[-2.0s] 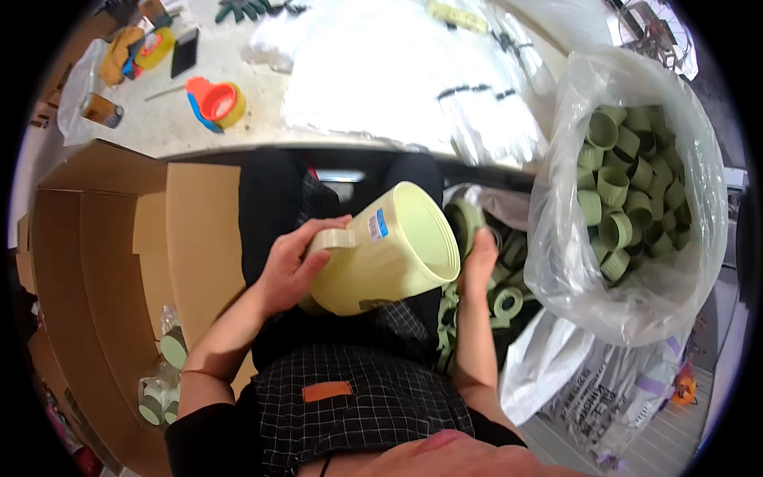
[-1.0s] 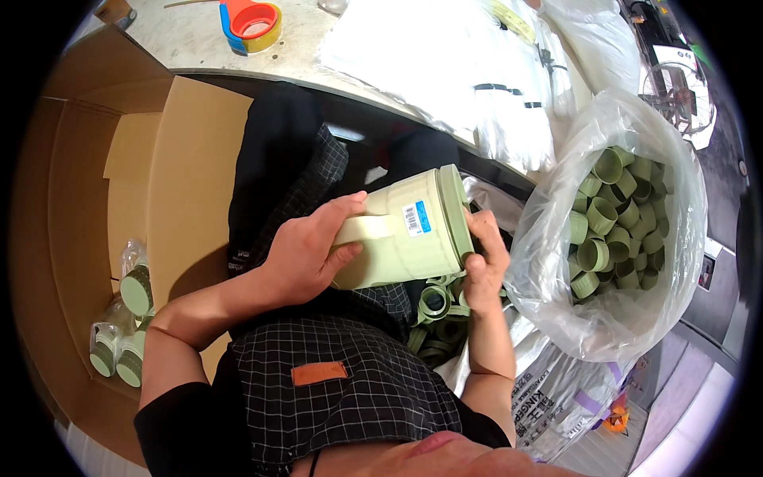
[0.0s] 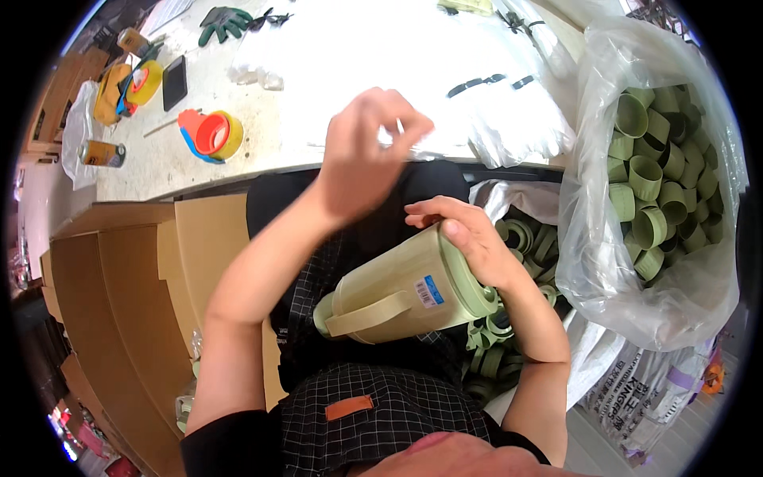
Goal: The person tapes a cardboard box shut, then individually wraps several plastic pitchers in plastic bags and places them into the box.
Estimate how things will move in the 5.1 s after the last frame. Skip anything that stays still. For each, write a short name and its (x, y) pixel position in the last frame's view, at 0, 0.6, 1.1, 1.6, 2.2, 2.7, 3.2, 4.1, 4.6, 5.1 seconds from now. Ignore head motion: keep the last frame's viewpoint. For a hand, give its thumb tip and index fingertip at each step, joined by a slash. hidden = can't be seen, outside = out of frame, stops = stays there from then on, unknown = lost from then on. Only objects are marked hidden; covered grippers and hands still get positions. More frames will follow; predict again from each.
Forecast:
pale green plastic pitcher: (399, 290) (396, 275) (396, 275) (378, 265) (179, 306) (210, 323) (191, 325) stops
green ring-shaped pitcher base: (467, 272) (462, 244) (462, 244) (418, 226) hidden hidden hidden hidden hidden hidden
clear plastic bag: hidden (422, 163) (453, 185) (429, 204) (183, 293) (210, 305) (197, 302) (197, 302) hidden hidden
left hand: (421, 142)/(421, 135) (424, 123)/(426, 135) (402, 178)/(396, 176) (338, 322)/(325, 294) (167, 327)/(173, 316) (187, 312)/(187, 313) (339, 198)/(334, 191) (407, 206)/(400, 194) (406, 200)/(404, 188) (415, 197)/(417, 189)
right hand: (444, 223)/(415, 211) (447, 172)/(446, 168) (510, 186)/(508, 182) (395, 316)/(400, 287) (322, 343)/(295, 315) (340, 293)/(330, 276) (320, 208)/(320, 189) (339, 218)/(336, 201) (324, 224)/(318, 209) (339, 243)/(326, 232)

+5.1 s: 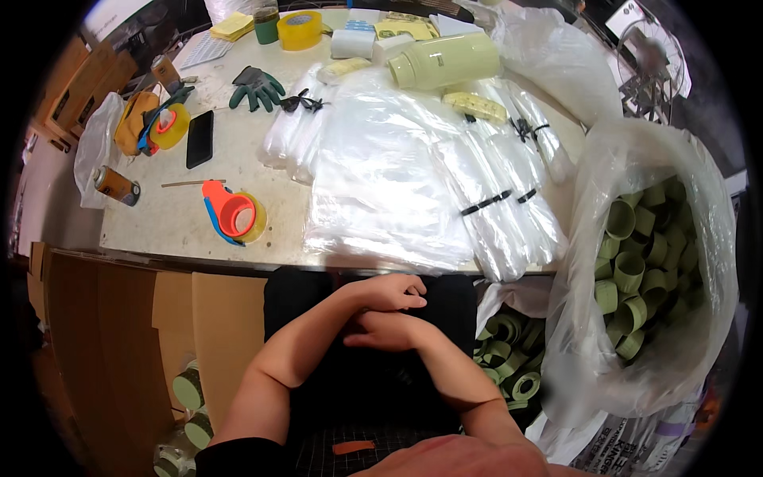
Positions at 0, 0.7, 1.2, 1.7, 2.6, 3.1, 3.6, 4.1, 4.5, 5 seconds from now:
pale green plastic pitcher: (446, 62) (438, 61) (458, 210) (407, 374) (418, 378) (363, 346) (420, 351) (394, 348) (413, 371) (407, 385)
green ribbed cup cap: hidden hidden hidden hidden (462, 340) (400, 341) (381, 378) (349, 393) (343, 403) (338, 411)
left hand: (421, 302)/(423, 293) (441, 318)/(439, 302) (396, 251)/(412, 242) (335, 338)/(346, 322) (312, 331)/(329, 321) (254, 316)/(270, 300) (364, 346)/(342, 335) (361, 378)/(345, 342) (366, 365)/(372, 342) (361, 378)/(373, 361)
right hand: (351, 340)/(338, 327) (421, 69)/(408, 40) (455, 270)/(550, 206) (561, 309)/(583, 288) (511, 363)/(504, 318) (511, 424)/(524, 354) (466, 351)/(474, 341) (456, 358)/(464, 350) (495, 339)/(492, 332) (491, 343)/(488, 331)

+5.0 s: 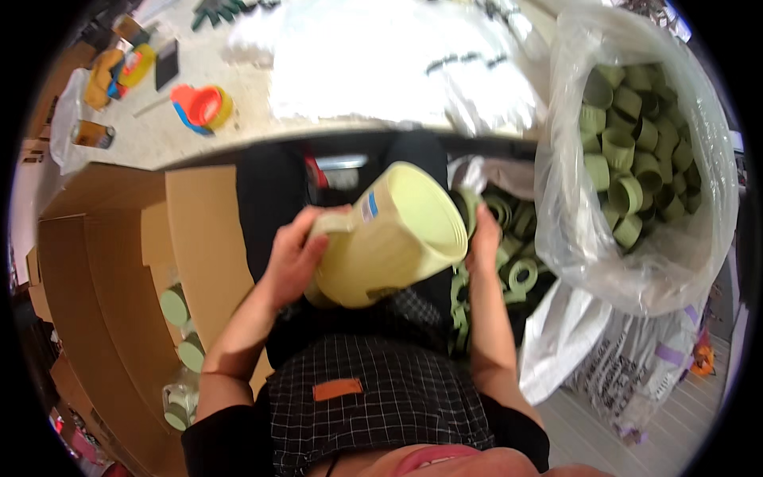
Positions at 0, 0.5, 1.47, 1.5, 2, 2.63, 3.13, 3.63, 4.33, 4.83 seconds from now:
pale green plastic pitcher: (381, 238) (376, 251) (392, 267) (393, 265) (387, 251) (386, 239) (386, 239) (386, 239) (323, 211) (124, 283)
green ribbed cup cap: (319, 294) (315, 303) (315, 289) (315, 289) (315, 280) (315, 286) (315, 286) (315, 286) (194, 326) (134, 344)
green ring-shaped pitcher base: (467, 215) (437, 211) (437, 242) (440, 241) (457, 221) (444, 194) (444, 194) (444, 194) (316, 159) hidden
clear plastic bag: hidden hidden hidden hidden hidden (353, 36) (445, 109) (436, 135) (317, 176) (123, 265)
left hand: (328, 233)/(342, 215) (328, 236)/(343, 225) (354, 290)/(347, 260) (355, 290)/(348, 259) (350, 81)/(353, 81) (342, 14)/(355, 25) (417, 108)/(405, 101) (382, 132)/(377, 116) (298, 296)/(274, 271) (113, 322)/(115, 305)
right hand: (476, 208)/(472, 199) (437, 267)/(436, 202) (393, 158)/(372, 190) (398, 157)/(375, 186) (410, 172)/(393, 168) (391, 130)/(391, 122) (465, 116)/(462, 109) (484, 161)/(483, 152) (368, 264)/(361, 245) (263, 362)/(227, 341)

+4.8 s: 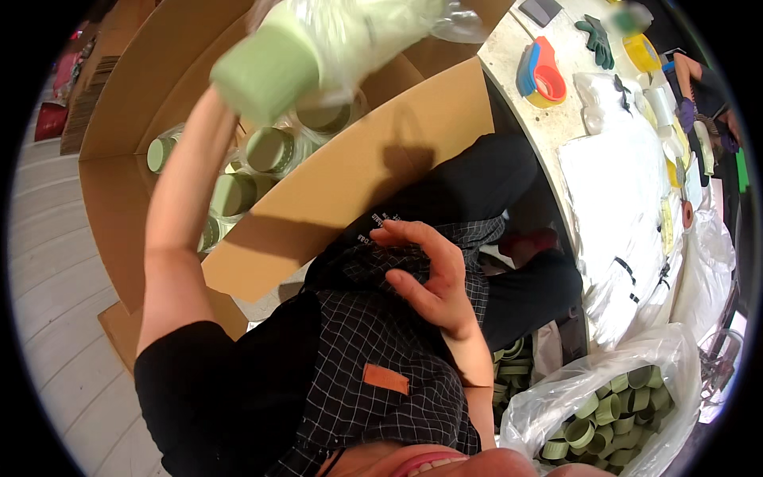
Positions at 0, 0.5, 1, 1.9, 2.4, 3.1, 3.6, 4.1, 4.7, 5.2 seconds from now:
pale green plastic pitcher: (340, 36) (369, 68) (424, 46) stops
green ribbed cup cap: (265, 74) (364, 63) (424, 43) stops
clear plastic bag: (364, 30) (405, 62) hidden hidden hidden hidden hidden hidden (424, 70) (424, 70)
pale green plastic pitcher: hidden hidden hidden hidden hidden hidden hidden hidden (633, 184) (534, 121)
left hand: (285, 34)/(294, 29) (370, 50)/(373, 62) (454, 74)/(468, 59) (480, 262)/(481, 258) (485, 262)/(486, 259) (486, 265)/(488, 262) (489, 266)/(489, 263) (489, 266)/(489, 263) (516, 266)/(517, 264) (521, 273)/(525, 270)
right hand: (388, 273)/(389, 222) (451, 262)/(455, 246) (529, 200)/(530, 193) (513, 188)/(518, 188) (518, 197)/(521, 195) (512, 199)/(521, 194) (514, 200)/(523, 194) (517, 198)/(524, 194) (613, 236)/(642, 251) (580, 169)/(610, 163)

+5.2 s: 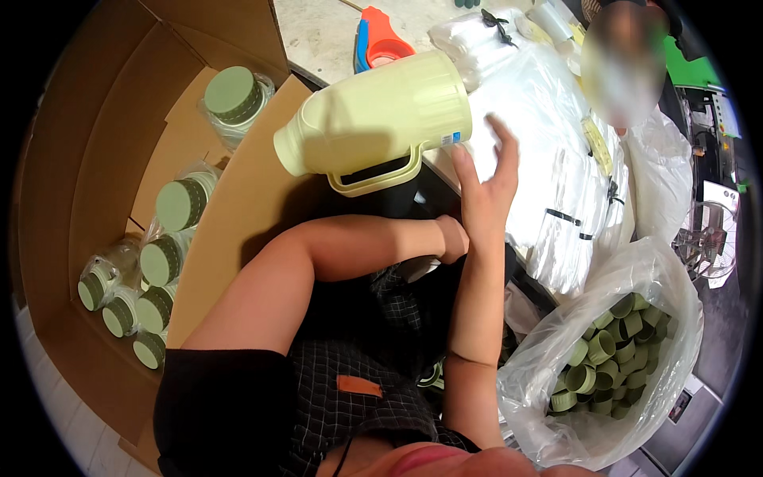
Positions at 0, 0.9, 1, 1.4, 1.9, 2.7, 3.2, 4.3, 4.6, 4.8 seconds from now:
pale green plastic pitcher: (376, 117) (479, 204) (472, 203) (448, 208) (444, 335) (415, 225) (445, 264) (424, 294) (429, 298) (426, 305)
green ribbed cup cap: hidden hidden hidden hidden hidden (516, 331) (493, 318) (314, 289) (329, 289) (335, 297)
green ring-shaped pitcher base: hidden hidden hidden hidden hidden hidden hidden hidden (534, 326) (507, 336)
left hand: (451, 256)/(456, 249) (419, 239)/(415, 246) (425, 193)/(424, 166) (482, 180)/(447, 109) (507, 312)/(490, 302) (382, 182)/(399, 182) (414, 289)/(415, 257) (458, 312)/(446, 269) (441, 308)/(440, 278) (430, 308)/(444, 282)
right hand: (452, 149)/(493, 119) (449, 263)/(453, 246) (436, 261)/(442, 245) (412, 262)/(429, 244) (535, 327)/(526, 319) (544, 352)/(534, 311) (526, 351)/(528, 310) (421, 309)/(421, 309) (515, 336)/(535, 323) (477, 366)/(502, 331)

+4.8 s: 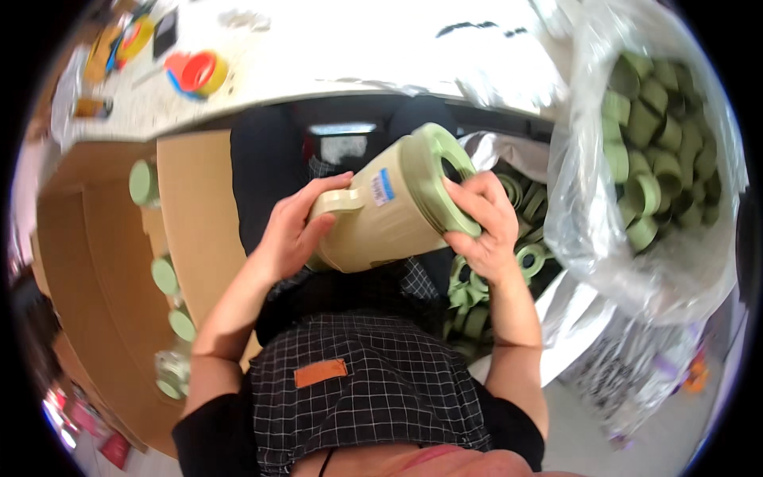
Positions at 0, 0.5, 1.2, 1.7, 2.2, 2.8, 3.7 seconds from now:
pale green plastic pitcher: (381, 212) (390, 214) (389, 211) (386, 211) (386, 211) (386, 211) (241, 147)
green ribbed cup cap: (316, 261) (310, 242) (320, 248) (311, 244) (311, 244) (311, 244) (330, 220)
clear plastic bag: hidden hidden hidden (366, 43) (428, 98) (449, 146) (213, 137)
left hand: (340, 212)/(348, 179) (374, 271)/(366, 214) (334, 136)/(345, 132) (373, 21)/(370, 30) (412, 73)/(417, 80) (396, 158)/(387, 116) (259, 250)/(245, 236)
right hand: (439, 241)/(444, 182) (438, 197)/(449, 154) (463, 156)/(456, 121) (425, 113)/(418, 101) (451, 90)/(451, 87) (477, 198)/(476, 192) (296, 242)/(308, 167)

